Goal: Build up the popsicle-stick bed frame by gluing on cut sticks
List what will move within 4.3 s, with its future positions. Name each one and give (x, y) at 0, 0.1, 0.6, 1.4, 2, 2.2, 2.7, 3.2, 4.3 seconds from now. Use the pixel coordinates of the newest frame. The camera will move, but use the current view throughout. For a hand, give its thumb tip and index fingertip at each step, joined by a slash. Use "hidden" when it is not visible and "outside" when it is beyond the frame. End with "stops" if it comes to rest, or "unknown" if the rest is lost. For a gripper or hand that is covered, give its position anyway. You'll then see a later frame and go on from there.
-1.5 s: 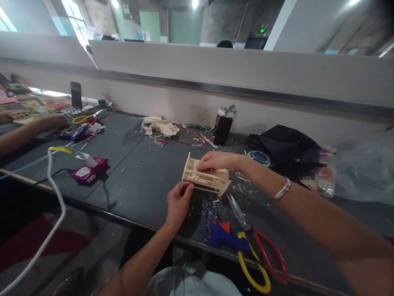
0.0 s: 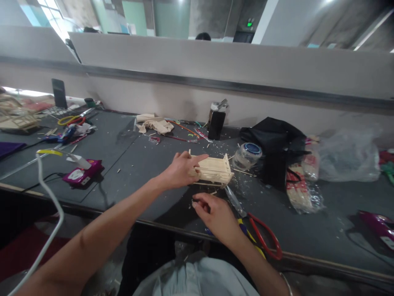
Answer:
blue hot glue gun: (209, 231) (209, 231) (209, 231) (209, 231) (209, 231) (209, 231) (222, 221) (276, 216) (287, 215)
left hand: (195, 176)/(207, 158) (196, 175)/(209, 160) (196, 173)/(206, 161) (197, 173)/(206, 163) (198, 177)/(206, 159) (200, 179)/(205, 163) (192, 203)/(187, 218) (205, 203)/(207, 194) (208, 200)/(206, 212)
right hand: (196, 202)/(193, 199) (198, 202)/(194, 199) (206, 194)/(202, 189) (207, 193)/(203, 189) (220, 200)/(216, 196) (241, 212)/(237, 211) (223, 225)/(219, 205) (273, 222)/(268, 206) (288, 204)/(278, 194)

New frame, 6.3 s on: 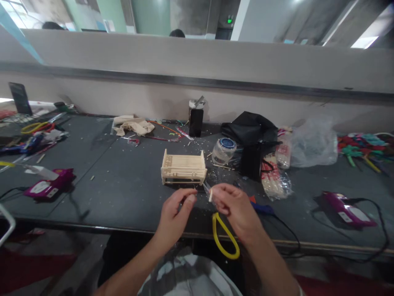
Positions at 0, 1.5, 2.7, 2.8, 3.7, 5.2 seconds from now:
scissors with red and yellow handles: (218, 215) (218, 215) (218, 215) (218, 215) (218, 215) (220, 257)
small cut wooden stick piece: (211, 196) (201, 172) (213, 177) (212, 177) (214, 208) (195, 233)
left hand: (193, 198)/(197, 196) (192, 172)/(211, 154) (196, 169)/(208, 160) (196, 170)/(208, 161) (207, 208)/(213, 199) (195, 237)/(197, 236)
right hand: (215, 188)/(212, 192) (204, 173)/(205, 172) (216, 180)/(213, 178) (215, 179)/(212, 178) (220, 205)/(216, 212) (216, 281)/(210, 245)

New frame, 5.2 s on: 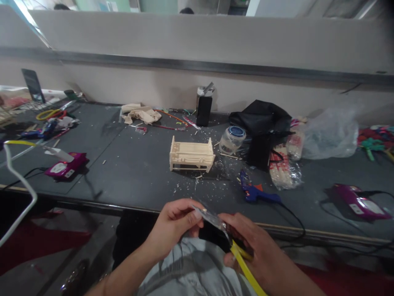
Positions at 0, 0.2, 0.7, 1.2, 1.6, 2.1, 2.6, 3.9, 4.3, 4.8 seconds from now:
small cut wooden stick piece: (203, 210) (202, 211) (203, 217) (202, 217) (201, 223) (202, 224) (202, 217) (195, 211) stops
left hand: (203, 214)/(205, 214) (206, 217)/(207, 217) (208, 223)/(210, 224) (200, 217)/(201, 224) (199, 222)/(201, 228) (200, 221)/(201, 229) (195, 218)/(199, 222) (195, 215)/(196, 212) (199, 220)/(195, 216) (196, 216)/(196, 216)
right hand: (222, 254)/(216, 224) (222, 252)/(217, 224) (226, 241)/(217, 221) (221, 235)/(214, 220) (225, 242)/(214, 226) (244, 248)/(218, 222) (226, 239)/(214, 222) (220, 233)/(215, 217) (226, 238)/(214, 218) (228, 236)/(218, 218)

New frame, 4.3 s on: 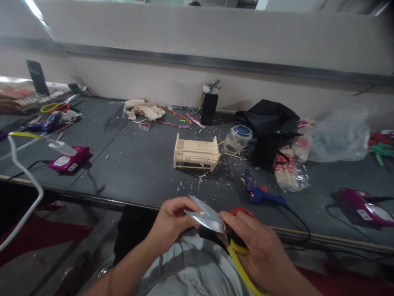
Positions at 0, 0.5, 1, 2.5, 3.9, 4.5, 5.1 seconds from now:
scissors with red and yellow handles: (226, 229) (231, 228) (228, 235) (239, 195) (245, 199) stops
small cut wooden stick piece: (201, 213) (201, 211) (202, 218) (209, 171) (213, 154) (214, 154) (220, 161)
left hand: (204, 219)/(199, 215) (201, 214)/(201, 215) (202, 221)/(203, 223) (211, 174)/(211, 171) (210, 155)/(226, 138) (210, 153)/(225, 139) (207, 153)/(222, 140)
right hand: (231, 238)/(218, 217) (233, 236)/(222, 218) (226, 242)/(219, 234) (238, 197)/(236, 189) (216, 156)/(214, 158) (217, 156)/(214, 158) (222, 165)/(217, 164)

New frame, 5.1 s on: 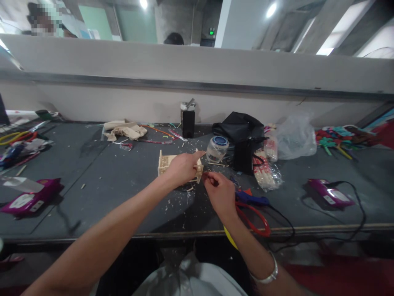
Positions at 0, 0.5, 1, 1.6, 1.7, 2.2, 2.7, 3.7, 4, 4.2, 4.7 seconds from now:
scissors with red and yellow handles: (235, 209) (235, 209) (235, 209) (228, 210) (231, 214) (228, 246) (226, 245) (225, 248) (224, 248) (221, 247) (219, 239)
small cut wooden stick piece: (204, 173) (198, 168) (208, 196) (191, 216) (188, 213) (197, 222) (201, 235) (202, 242) (202, 245) (200, 243) (197, 236)
left hand: (191, 167)/(203, 152) (193, 167)/(203, 153) (201, 202)/(206, 188) (192, 217)/(198, 219) (192, 215)/(197, 217) (198, 222)/(204, 230) (204, 241)/(205, 247) (204, 243)/(208, 251) (206, 245)/(211, 251) (204, 245)/(208, 253) (203, 242)/(202, 244)
right hand: (206, 177)/(202, 176) (201, 170)/(198, 170) (212, 196)/(208, 200) (239, 232)/(234, 207) (236, 237)/(232, 212) (228, 262)/(217, 233) (235, 257)/(217, 240) (236, 253)/(212, 233) (237, 251)/(212, 234) (234, 248)/(211, 233) (226, 245)/(207, 231)

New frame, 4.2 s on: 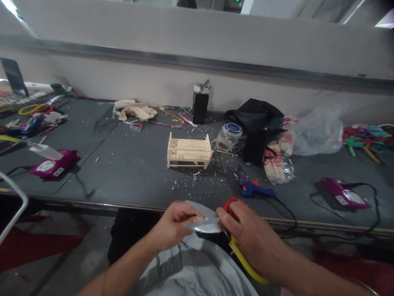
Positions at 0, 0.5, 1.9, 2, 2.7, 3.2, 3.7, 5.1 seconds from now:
scissors with red and yellow handles: (222, 225) (221, 219) (219, 220) (219, 219) (217, 220) (215, 216) (215, 218) (219, 223)
small cut wooden stick piece: (204, 219) (202, 213) (196, 213) (196, 212) (196, 214) (195, 211) (195, 211) (197, 217)
left hand: (208, 221)/(210, 228) (207, 218)/(205, 220) (203, 222)/(200, 225) (202, 222)/(199, 221) (201, 217)/(197, 215) (200, 219)/(194, 214) (199, 215)/(194, 214) (199, 219)/(198, 221)
right hand: (234, 229)/(213, 213) (226, 225)/(210, 211) (229, 229)/(213, 213) (227, 228)/(212, 211) (226, 225)/(211, 208) (224, 224)/(210, 209) (228, 224)/(209, 206) (234, 232)/(210, 214)

